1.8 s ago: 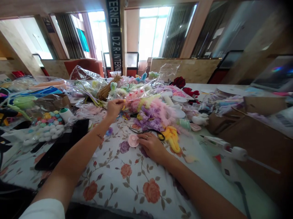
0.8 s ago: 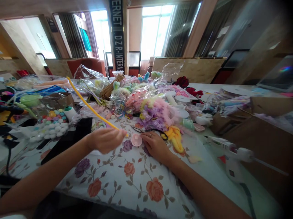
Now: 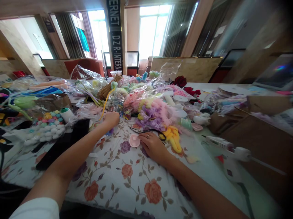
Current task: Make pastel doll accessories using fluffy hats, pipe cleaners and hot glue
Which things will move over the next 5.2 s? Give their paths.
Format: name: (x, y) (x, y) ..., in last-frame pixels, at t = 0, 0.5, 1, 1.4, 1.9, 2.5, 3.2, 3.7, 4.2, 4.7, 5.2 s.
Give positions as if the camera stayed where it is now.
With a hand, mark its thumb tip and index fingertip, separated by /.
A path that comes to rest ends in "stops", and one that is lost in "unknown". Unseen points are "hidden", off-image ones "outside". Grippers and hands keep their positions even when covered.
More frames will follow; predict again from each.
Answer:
short blue pipe cleaner piece: hidden hidden (123, 128) (124, 150) stops
left hand: (118, 118)/(116, 118) (104, 121)/(101, 122) (116, 130)/(115, 132) (118, 116)/(122, 116) (112, 113)/(112, 114) unknown
right hand: (142, 140)/(136, 138) (143, 141)/(136, 138) (148, 139)/(137, 135) (146, 138)/(137, 135) (144, 138)/(138, 137) (143, 139)/(138, 138) (143, 139)/(138, 137) (143, 139)/(137, 138) (137, 122)/(131, 118) (135, 110)/(131, 108) (128, 114)/(127, 114)

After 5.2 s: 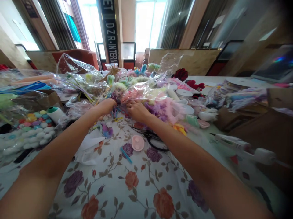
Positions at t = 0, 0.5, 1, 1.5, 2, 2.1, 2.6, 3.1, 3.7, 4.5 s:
long white pipe cleaner: hidden hidden hidden hidden hidden hidden (120, 106) (154, 114) (125, 129) (124, 128)
left hand: (112, 106)/(116, 108) (113, 111)/(114, 111) (110, 106)/(114, 106) (112, 108)/(118, 106) (115, 112)/(115, 113) stops
right hand: (129, 112)/(127, 112) (127, 114)/(127, 116) (124, 111)/(125, 111) (123, 114)/(123, 115) (119, 105)/(118, 106) (119, 104)/(118, 105) (127, 106)/(125, 106) (182, 113)/(184, 117) (142, 129)/(146, 132) (116, 115)/(116, 114)

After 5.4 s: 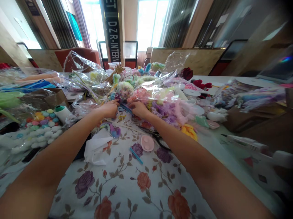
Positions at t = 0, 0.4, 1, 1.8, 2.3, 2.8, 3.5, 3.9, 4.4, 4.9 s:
pink plastic doll face: (147, 143) (147, 143) (148, 138) (148, 132) (147, 138) (146, 136) (143, 138) (145, 139) stops
short blue pipe cleaner piece: (136, 156) (136, 156) (140, 152) (165, 131) (152, 145) stops
curved blue pipe cleaner: (126, 108) (131, 111) stops
right hand: (134, 110)/(129, 108) (140, 116)/(136, 114) (146, 152)/(145, 156) (166, 135)/(165, 137) (157, 150)/(155, 151) (157, 150)/(155, 150) (155, 148)/(155, 150) (155, 149)/(155, 152) (156, 148)/(157, 149) (157, 147)/(158, 150)

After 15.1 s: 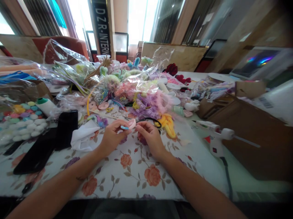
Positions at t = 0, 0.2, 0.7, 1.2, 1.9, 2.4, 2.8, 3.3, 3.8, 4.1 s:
pink plastic doll face: (131, 125) (134, 128) (133, 132) (132, 131) (132, 134) (135, 130) (130, 127) (113, 113) (127, 121) (136, 126)
short blue pipe cleaner piece: (125, 128) (123, 126) (123, 126) (122, 122) (124, 126) (128, 120) (122, 118) (101, 110) (115, 118) (125, 119)
left hand: (131, 130)/(129, 128) (130, 130)/(129, 128) (122, 121)/(120, 123) (127, 124)/(127, 126) (123, 121)/(123, 125) (119, 118)/(118, 117) (127, 125)/(126, 126) (113, 113)/(110, 113) (124, 124)/(120, 122) (130, 129)/(127, 120)
right hand: (136, 126)/(136, 126) (132, 133)/(135, 124) (132, 132)/(136, 133) (131, 134)/(135, 132) (129, 136)/(134, 135) (133, 130)/(137, 131) (136, 127)/(132, 127) (120, 129)/(118, 130) (135, 135)/(136, 121) (135, 132)/(134, 129)

